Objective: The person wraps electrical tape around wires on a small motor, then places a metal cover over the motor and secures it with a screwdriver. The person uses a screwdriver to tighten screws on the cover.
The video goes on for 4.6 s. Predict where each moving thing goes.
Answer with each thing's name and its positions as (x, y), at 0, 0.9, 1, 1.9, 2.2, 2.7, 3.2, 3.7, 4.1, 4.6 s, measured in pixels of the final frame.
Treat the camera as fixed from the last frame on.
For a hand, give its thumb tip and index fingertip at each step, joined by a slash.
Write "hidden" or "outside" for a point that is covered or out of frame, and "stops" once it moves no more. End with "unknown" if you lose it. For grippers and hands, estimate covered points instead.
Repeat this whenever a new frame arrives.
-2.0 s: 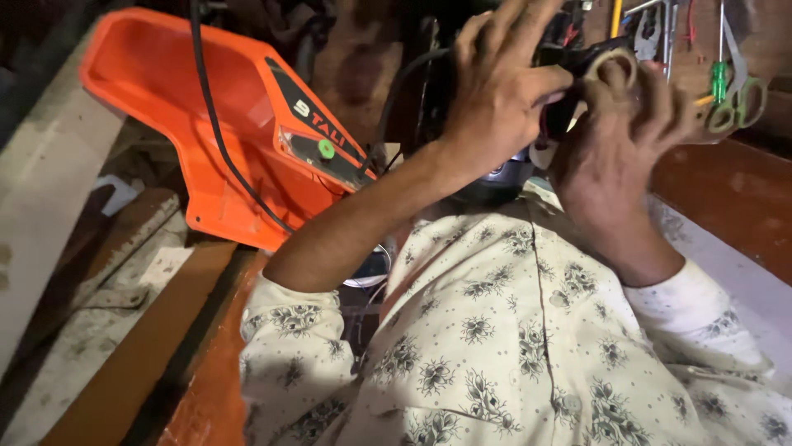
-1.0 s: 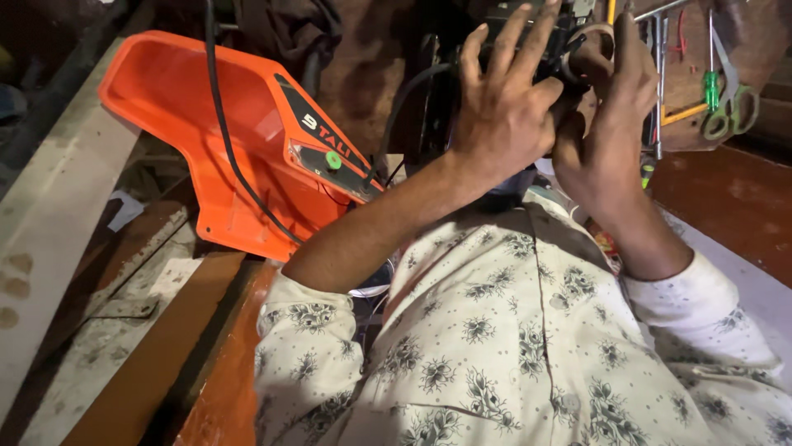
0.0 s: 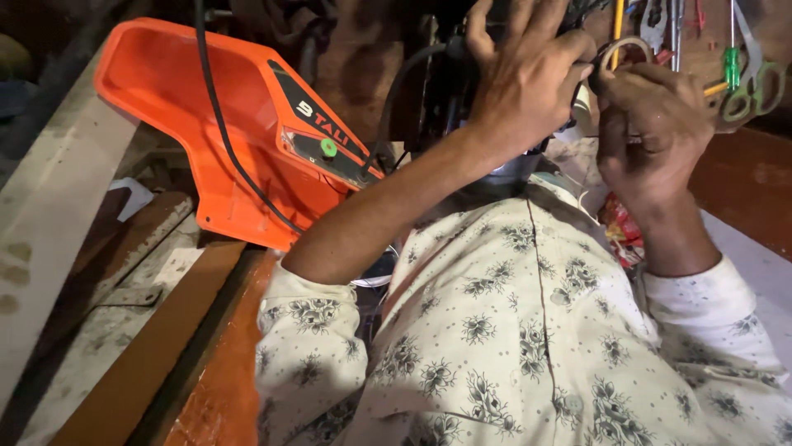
black electrical tape roll: (624, 64) (607, 88) (609, 92) (611, 59) (633, 69) (633, 30) (640, 64) (650, 31) (641, 68) (643, 25)
red and black motor wires: hidden (575, 60) (579, 60) (566, 59) (588, 64) (587, 70) (596, 56) (593, 71) (590, 70) (586, 81)
left hand: (589, 64)/(586, 50) (575, 70)/(572, 51) (576, 70)/(579, 51) (566, 70)/(581, 47) (575, 80)/(584, 63) (572, 76)/(588, 63) (588, 71)/(587, 61) (584, 77)/(599, 65) (584, 74)/(583, 64) (583, 83)/(588, 69)
right hand: (621, 101)/(606, 81) (597, 121)/(634, 79) (586, 115)/(619, 78) (624, 100)/(693, 6) (620, 98)/(648, 54) (623, 66)/outside (612, 95)/(660, 53) (619, 72)/(651, 0) (621, 98)/(651, 59) (621, 91)/outside

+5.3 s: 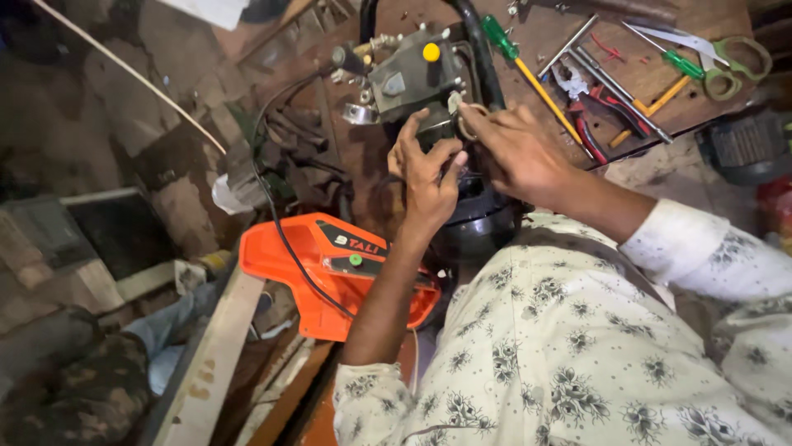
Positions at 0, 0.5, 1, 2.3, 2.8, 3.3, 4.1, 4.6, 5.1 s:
black electrical tape roll: (471, 121) (476, 141) (464, 118) (562, 110) hidden hidden (557, 106) stops
white cylindrical capacitor: (508, 173) (508, 173) (508, 173) (508, 173) (508, 173) (524, 169) (444, 180) (445, 196) (445, 196)
red and black motor wires: (467, 147) (454, 143) (443, 145) (483, 145) (476, 158) (451, 173) (437, 157) (440, 164) (444, 153)
left hand: (465, 158)/(462, 149) (459, 159)/(454, 151) (458, 155)/(451, 141) (481, 157)/(472, 148) (474, 145)/(451, 146) (429, 202)/(413, 182) (428, 171)/(420, 142) (421, 173)/(418, 160) (434, 163)/(417, 137)
right hand: (492, 170)/(466, 106) (476, 166)/(475, 133) (481, 156)/(462, 87) (575, 148)/(567, 123) (551, 146)/(553, 116) (533, 192)/(507, 177) (459, 220)/(431, 202) (481, 172)/(480, 133) (461, 155)/(456, 144)

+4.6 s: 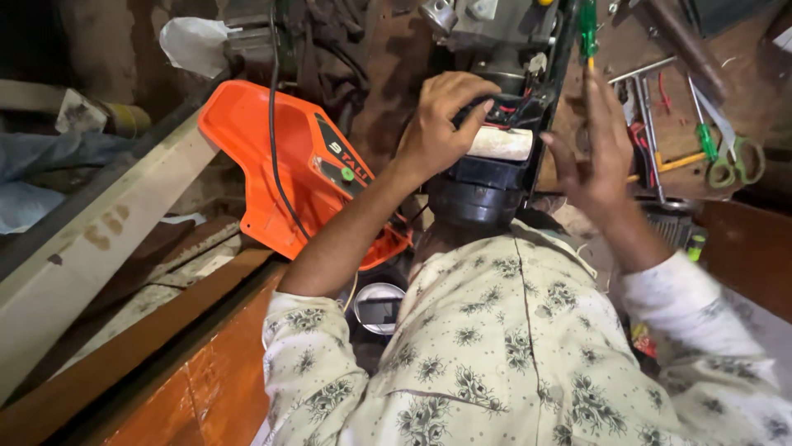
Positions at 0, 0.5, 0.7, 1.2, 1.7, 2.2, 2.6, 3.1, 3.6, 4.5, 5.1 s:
red and black motor wires: (514, 107) (519, 98) (518, 108) (510, 111) (494, 111) (505, 109) (515, 107) hidden hidden (504, 111) (504, 111)
left hand: (487, 107)/(492, 91) (503, 104)/(503, 66) (508, 124)/(513, 81) (498, 134)/(489, 92) (484, 135)/(478, 108) (485, 137)/(480, 110) (498, 147)/(485, 108) (527, 159)/(524, 101) (512, 167)/(513, 115) (512, 156)/(508, 111) (504, 162)/(470, 100)
right hand: (548, 136)/(585, 91) (533, 110)/(538, 95) (530, 114)/(528, 101) (507, 144)/(524, 109) (480, 155)/(504, 109) (483, 152)/(500, 118) (534, 111)/(544, 83) (527, 68)/(530, 44) (506, 158)/(524, 112) (501, 152)/(515, 116) (499, 160)/(513, 125)

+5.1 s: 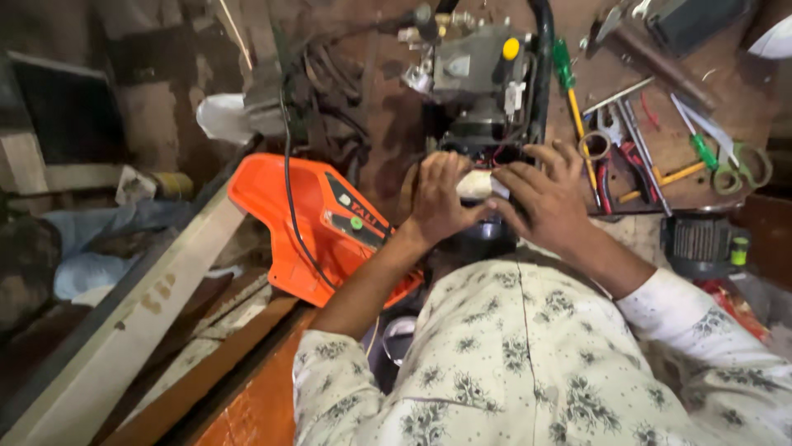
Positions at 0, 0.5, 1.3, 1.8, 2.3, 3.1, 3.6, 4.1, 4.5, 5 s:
dark workbench drawer: hidden hidden hidden hidden (671, 251) (649, 242) (652, 235) (658, 245) (641, 244) (644, 232)
left hand: (497, 203)/(454, 155) (490, 207)/(451, 163) (501, 218)/(488, 159) (515, 235)/(492, 197) (596, 312)/(584, 297) (541, 312)/(533, 304) (544, 305)/(534, 296) (622, 259)/(617, 255) (636, 244)/(673, 211) (601, 282)/(578, 255)
right hand: (488, 204)/(496, 172) (500, 210)/(515, 165) (542, 190)/(560, 156) (658, 197)/(670, 184) (613, 177)/(623, 134) (621, 242)/(625, 223) (630, 243)/(635, 221) (635, 261)/(641, 234) (689, 243)/(688, 233) (711, 43)/outside

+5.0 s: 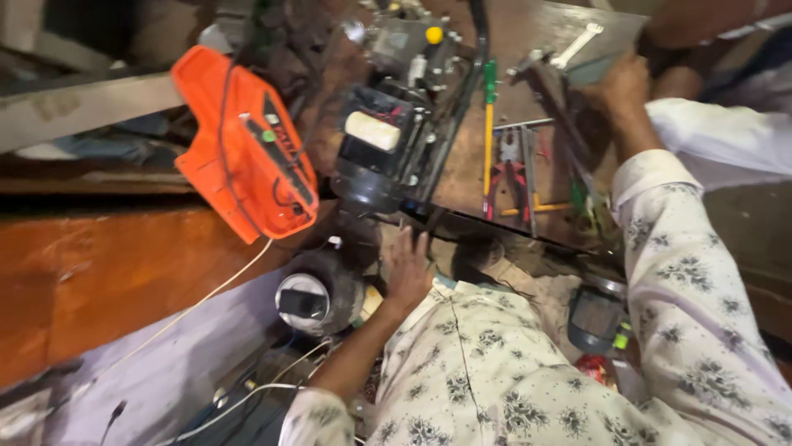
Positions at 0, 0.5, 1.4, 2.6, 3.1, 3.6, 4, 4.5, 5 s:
dark rectangular motor cover: (594, 87) (579, 42) (423, 137) (377, 144) (363, 140) (373, 147) (389, 146) (397, 143) (398, 143)
small cover screw: hidden hidden hidden hidden hidden hidden (424, 111) (403, 109) (384, 99)
left hand: (440, 263)/(424, 228) (348, 207)/(327, 191) (303, 128)/(291, 64) (343, 149)/(341, 70) (355, 139)/(322, 101) (367, 146)/(331, 103) (378, 149)/(336, 93) stops
right hand: (561, 84)/(630, 30) (525, 55)/(542, 27) (360, 154)/(368, 80) (481, 109)/(491, 100) (481, 101)/(479, 77) (474, 89)/(481, 79) (431, 117)/(430, 111) (407, 116)/(405, 107) (391, 110)/(384, 96)

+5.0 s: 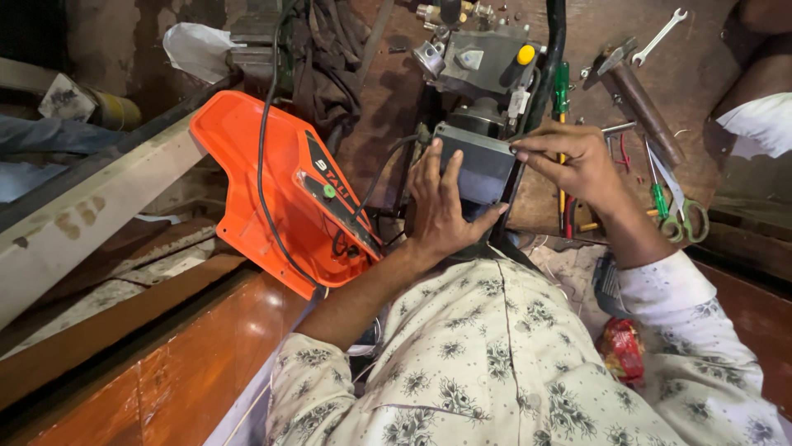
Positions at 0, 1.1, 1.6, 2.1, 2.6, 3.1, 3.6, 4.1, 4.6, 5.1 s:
small green-handled screwdriver: (657, 191) (657, 191) (657, 191) (681, 180) (605, 161) (583, 160) (568, 158) (551, 156) (532, 153) hidden
left hand: (502, 207)/(454, 151) (504, 200)/(453, 144) (503, 197)/(454, 146) (520, 201)/(492, 141) (513, 187)/(515, 147) (512, 188)/(514, 146) (515, 189)/(515, 142) (514, 189)/(514, 144) (514, 187)/(515, 142) (516, 189)/(518, 135)
right hand: (522, 161)/(514, 146) (515, 150)/(510, 144) (618, 117)/(631, 105) (682, 183)/(699, 172) (628, 163)/(645, 156) (595, 166)/(610, 155) (538, 168)/(534, 116) (531, 170)/(530, 123) (530, 174)/(528, 114) (559, 149)/(561, 97)

